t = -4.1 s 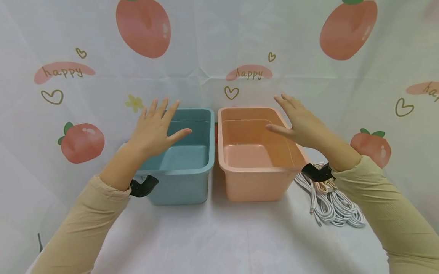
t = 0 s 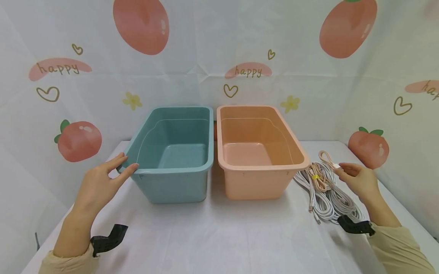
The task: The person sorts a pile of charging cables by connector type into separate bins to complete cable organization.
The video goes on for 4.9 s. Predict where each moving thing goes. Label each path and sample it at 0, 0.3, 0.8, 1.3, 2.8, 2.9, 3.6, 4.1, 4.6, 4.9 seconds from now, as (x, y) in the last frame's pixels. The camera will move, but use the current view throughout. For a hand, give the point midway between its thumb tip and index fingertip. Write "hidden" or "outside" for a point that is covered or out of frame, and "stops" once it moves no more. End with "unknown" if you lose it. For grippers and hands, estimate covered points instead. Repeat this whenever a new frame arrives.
pink coiled cable with white band: (331, 164) (330, 156) (326, 145) (321, 132) (277, 109) (270, 108) (247, 103) (232, 101) (212, 102) (202, 101)
right hand: (337, 168) (336, 161) (330, 150) (326, 136) (282, 113) (275, 112) (252, 107) (237, 105) (215, 105) (204, 104)

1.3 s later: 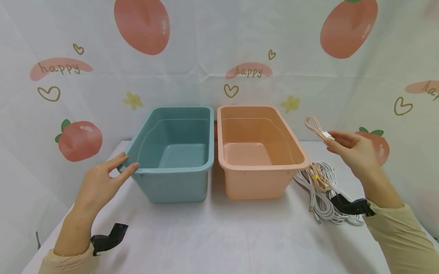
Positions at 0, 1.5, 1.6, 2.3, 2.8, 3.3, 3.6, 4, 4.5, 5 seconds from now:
pink coiled cable with white band: (321, 132) (277, 109) (271, 108) (247, 103) (233, 101) (212, 102) (202, 101) (195, 103) (189, 103) (185, 106)
right hand: (326, 136) (282, 113) (276, 112) (253, 107) (237, 106) (215, 105) (205, 104) (196, 105) (190, 105) (186, 108)

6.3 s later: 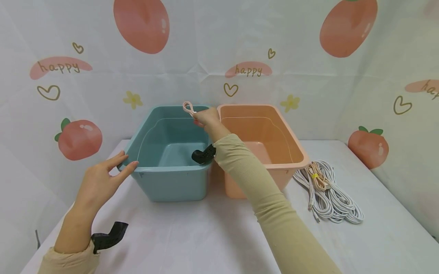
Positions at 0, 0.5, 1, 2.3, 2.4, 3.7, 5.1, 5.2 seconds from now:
pink coiled cable with white band: (191, 111) (184, 157) stops
right hand: (192, 115) (190, 114) (193, 104) (252, 116) (259, 120) (318, 162) (316, 178) (317, 177)

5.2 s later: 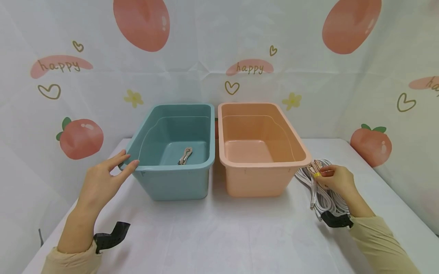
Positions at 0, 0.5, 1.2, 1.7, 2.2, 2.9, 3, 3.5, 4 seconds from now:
pink coiled cable with yellow tie: (317, 175) (318, 163) (320, 139) (318, 129) (304, 118) (275, 109) (270, 108) (241, 105) (218, 102)
right hand: (319, 176) (320, 165) (321, 139) (317, 128) (303, 117) (275, 109) (270, 108) (240, 105) (216, 103)

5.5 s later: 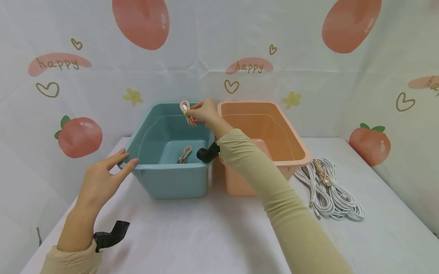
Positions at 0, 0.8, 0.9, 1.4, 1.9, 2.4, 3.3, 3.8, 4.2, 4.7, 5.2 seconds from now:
pink coiled cable with yellow tie: (188, 113) (200, 155) stops
right hand: (185, 111) (190, 111) (190, 110) (194, 104) (222, 114) (265, 126) (323, 152) (329, 164) (329, 171) (327, 174) (327, 175)

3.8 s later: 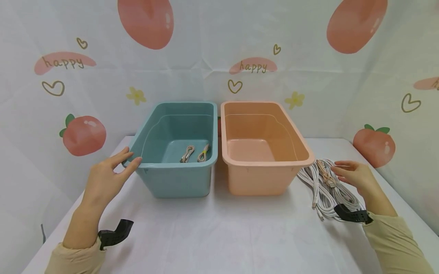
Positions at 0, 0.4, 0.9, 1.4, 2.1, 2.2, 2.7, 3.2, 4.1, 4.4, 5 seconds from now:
pink knotted cable with silver plugs: (326, 174) (326, 174) (326, 174) (325, 174) (326, 169) (326, 167) (328, 156) (328, 145) (311, 126) (302, 121) (278, 114)
right hand: (333, 165) (332, 172) (331, 175) (330, 176) (331, 169) (331, 167) (331, 158) (332, 147) (315, 127) (306, 123) (280, 116)

